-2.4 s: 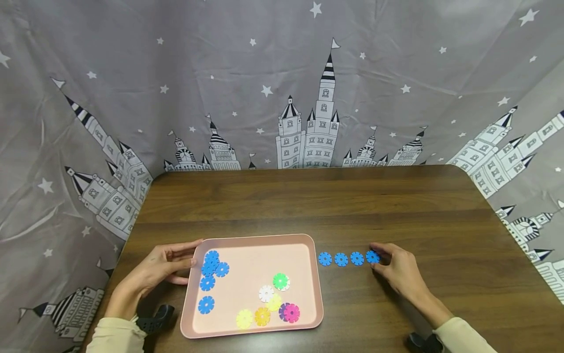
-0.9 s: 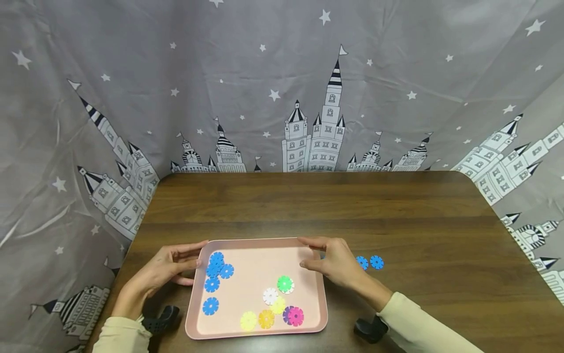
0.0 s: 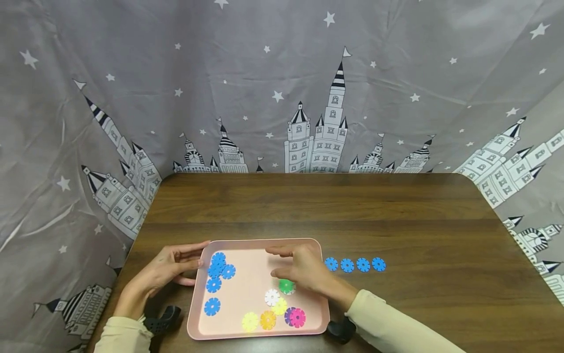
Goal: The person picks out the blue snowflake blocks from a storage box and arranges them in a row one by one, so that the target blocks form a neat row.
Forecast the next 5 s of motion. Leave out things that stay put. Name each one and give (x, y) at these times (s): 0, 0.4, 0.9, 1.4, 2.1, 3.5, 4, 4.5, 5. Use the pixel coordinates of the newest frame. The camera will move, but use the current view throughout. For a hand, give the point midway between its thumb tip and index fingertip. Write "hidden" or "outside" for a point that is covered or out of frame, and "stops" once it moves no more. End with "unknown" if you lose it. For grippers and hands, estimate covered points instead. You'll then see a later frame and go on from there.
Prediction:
blue snowflake block: (217, 265) (217, 265) (217, 265) (217, 265) (218, 267) (220, 265) (235, 262) (267, 254) (304, 248)
right hand: (259, 260) (239, 265) (226, 269) (216, 270) (205, 266) (208, 263) (222, 261) (253, 252) (292, 246)

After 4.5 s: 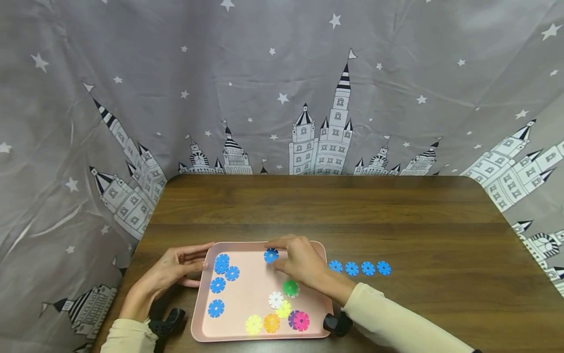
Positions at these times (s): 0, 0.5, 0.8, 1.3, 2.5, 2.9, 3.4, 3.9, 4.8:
blue snowflake block: (271, 256) (309, 250) (327, 252) (353, 254) (408, 267) (403, 266) stops
right hand: (257, 254) (297, 248) (314, 248) (341, 253) (396, 264) (391, 263) (389, 263) (390, 263) (355, 252)

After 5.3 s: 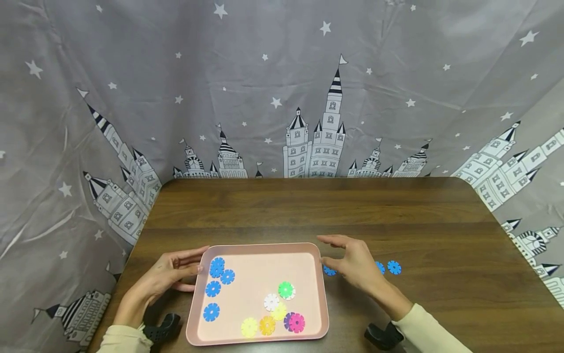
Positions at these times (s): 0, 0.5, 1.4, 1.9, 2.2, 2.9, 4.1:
right hand: (309, 248) (281, 254) (246, 261) (232, 265) (222, 266) (209, 267) (203, 266)

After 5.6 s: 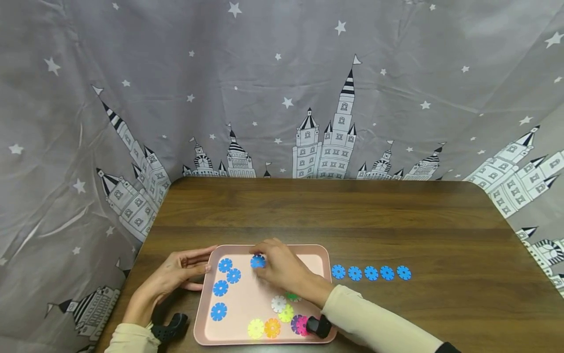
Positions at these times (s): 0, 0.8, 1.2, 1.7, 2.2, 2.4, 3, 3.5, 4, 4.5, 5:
blue snowflake block: (258, 262) (315, 255) (342, 256) (382, 261) (418, 264) (426, 267) (423, 270) stops
right hand: (241, 260) (300, 253) (328, 253) (368, 256) (405, 259) (412, 263) (408, 267) (409, 266) (390, 257) (342, 252) (306, 251)

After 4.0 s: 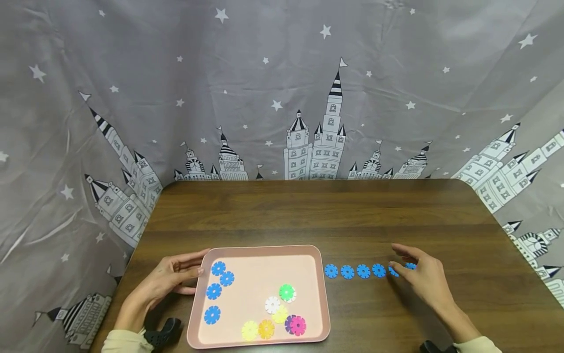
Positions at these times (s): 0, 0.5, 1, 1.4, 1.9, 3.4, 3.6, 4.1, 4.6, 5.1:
right hand: (381, 255) (334, 251) (298, 251) (279, 252) (257, 254) (222, 273) (218, 276) (213, 278) stops

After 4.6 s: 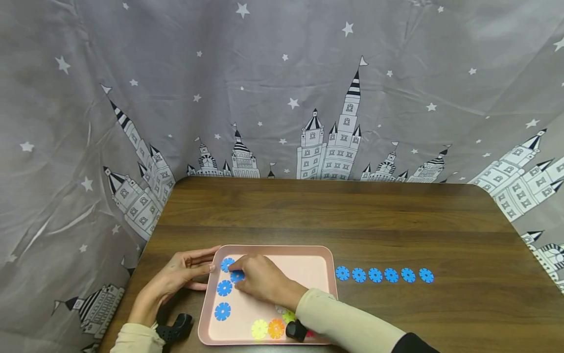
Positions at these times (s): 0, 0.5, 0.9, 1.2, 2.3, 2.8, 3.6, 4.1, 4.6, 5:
blue snowflake block: (238, 277) (237, 277) (235, 277) (237, 280) (239, 280) (242, 280) (263, 272) (294, 262) (333, 258) (368, 258)
right hand: (222, 274) (222, 273) (223, 273) (223, 277) (224, 279) (228, 280) (248, 269) (279, 261) (318, 257) (355, 257)

